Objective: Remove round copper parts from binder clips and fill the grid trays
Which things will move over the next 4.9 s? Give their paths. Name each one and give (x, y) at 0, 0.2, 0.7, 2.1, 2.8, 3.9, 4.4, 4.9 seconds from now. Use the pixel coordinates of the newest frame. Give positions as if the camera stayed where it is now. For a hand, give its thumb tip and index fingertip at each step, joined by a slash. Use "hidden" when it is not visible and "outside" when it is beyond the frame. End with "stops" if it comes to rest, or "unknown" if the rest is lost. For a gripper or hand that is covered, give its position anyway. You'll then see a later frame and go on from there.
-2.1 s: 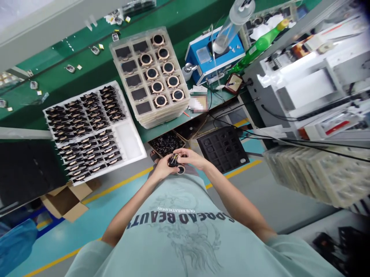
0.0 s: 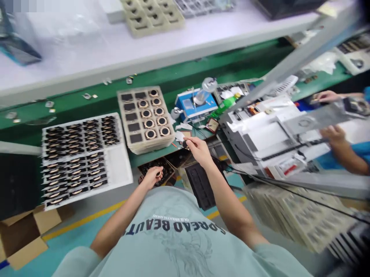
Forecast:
round copper part: (186, 144) (159, 122) (138, 101) (143, 95) stops
round copper part: (158, 174) (144, 181) (122, 188) (138, 140) (137, 136) stops
round copper part: hidden hidden hidden hidden (102, 165) (156, 178) (156, 182) (155, 195)
round copper part: hidden hidden hidden hidden (98, 161) (146, 178) (147, 181) (146, 192)
bunch of black binder clips: hidden hidden hidden (107, 143) (102, 162) (147, 176) (149, 179) (150, 192)
left hand: (164, 168)/(161, 171) (147, 177)/(147, 176) (120, 186)/(122, 184) (110, 149)/(112, 148) (102, 163)/(107, 160) (153, 179)/(150, 175) (153, 183)/(149, 177) (150, 198)/(149, 184)
right hand: (186, 141)/(183, 140) (159, 121)/(158, 119) (139, 102)/(139, 102) (135, 141)/(135, 141) (129, 157)/(129, 153) (144, 194)/(147, 198) (157, 189)/(159, 189) (157, 186)/(153, 189)

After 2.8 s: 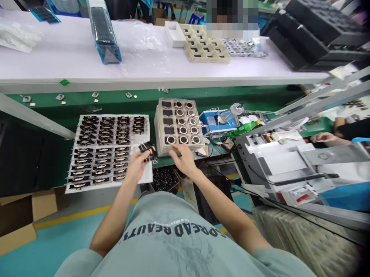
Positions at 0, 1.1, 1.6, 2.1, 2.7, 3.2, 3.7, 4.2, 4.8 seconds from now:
round copper part: (151, 152) (184, 176) (175, 183) (173, 196) (173, 206) (192, 187) (239, 171) (207, 146) (169, 134)
round copper part: (145, 149) (179, 175) (171, 179) (167, 191) (170, 197) (185, 181) (202, 166) (184, 179) (155, 174)
bunch of black binder clips: (148, 151) (180, 174) (174, 178) (172, 191) (183, 190) hidden hidden hidden hidden
left hand: (150, 151)/(150, 150) (187, 177)/(182, 174) (179, 182)/(173, 177) (172, 197)/(169, 184) (175, 205)/(174, 195) (193, 185)/(190, 181) (208, 164)/(205, 163) (192, 174)/(189, 174) (160, 170)/(157, 170)
right hand: (171, 152)/(168, 148) (176, 190)/(177, 194) (173, 192)/(174, 192) (182, 186)/(175, 189) (179, 185)/(176, 187) (190, 189)/(189, 181) (247, 169)/(236, 167) (209, 144)/(205, 142) (172, 136)/(170, 134)

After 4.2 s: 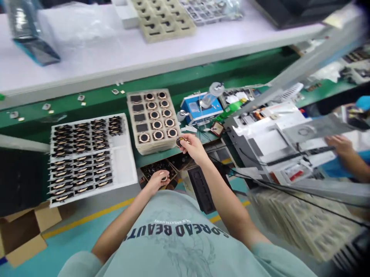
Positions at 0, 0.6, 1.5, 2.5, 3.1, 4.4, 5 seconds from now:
round copper part: (181, 142) (142, 135) (142, 126) stops
round copper part: (164, 178) (130, 180) (129, 144) (140, 122) (140, 115) stops
round copper part: hidden hidden hidden hidden (108, 150) (171, 172) (159, 188)
round copper part: hidden hidden hidden hidden (101, 149) (163, 172) (150, 187)
bunch of black binder clips: hidden hidden hidden (113, 132) (105, 149) (163, 170) (153, 186)
left hand: (171, 172)/(169, 173) (132, 176)/(132, 175) (120, 145)/(126, 142) (118, 138)/(120, 138) (98, 142)/(104, 143) (170, 173)/(166, 169) (158, 190)/(151, 181)
right hand: (179, 140)/(177, 138) (141, 137)/(141, 135) (131, 145)/(127, 142) (137, 121)/(137, 122) (129, 133)/(130, 129) (160, 187)/(162, 194) (160, 177)/(158, 176)

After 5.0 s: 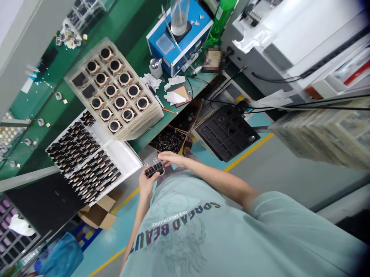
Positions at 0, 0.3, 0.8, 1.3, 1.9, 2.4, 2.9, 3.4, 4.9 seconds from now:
round copper part: (160, 169) (167, 171) (169, 178) (163, 166) (207, 114) (203, 103) (109, 97) (80, 100) (56, 110)
round copper part: (150, 172) (156, 171) (161, 177) (156, 170) (179, 126) (176, 127) (143, 169) (122, 182) (84, 125)
left hand: (159, 172)/(150, 166) (166, 174)/(157, 163) (170, 178)/(166, 169) (165, 167)/(161, 165) (184, 121)/(180, 123) (180, 121)/(178, 122) (146, 165)/(145, 162) (123, 180)/(125, 176) (95, 157)/(106, 153)
right hand: (156, 159)/(156, 157) (161, 160)/(160, 161) (156, 165)/(159, 168) (164, 167)/(159, 157) (202, 120)/(204, 111) (204, 96)/(197, 99) (106, 100)/(105, 98) (85, 102)/(84, 102) (81, 124)/(83, 124)

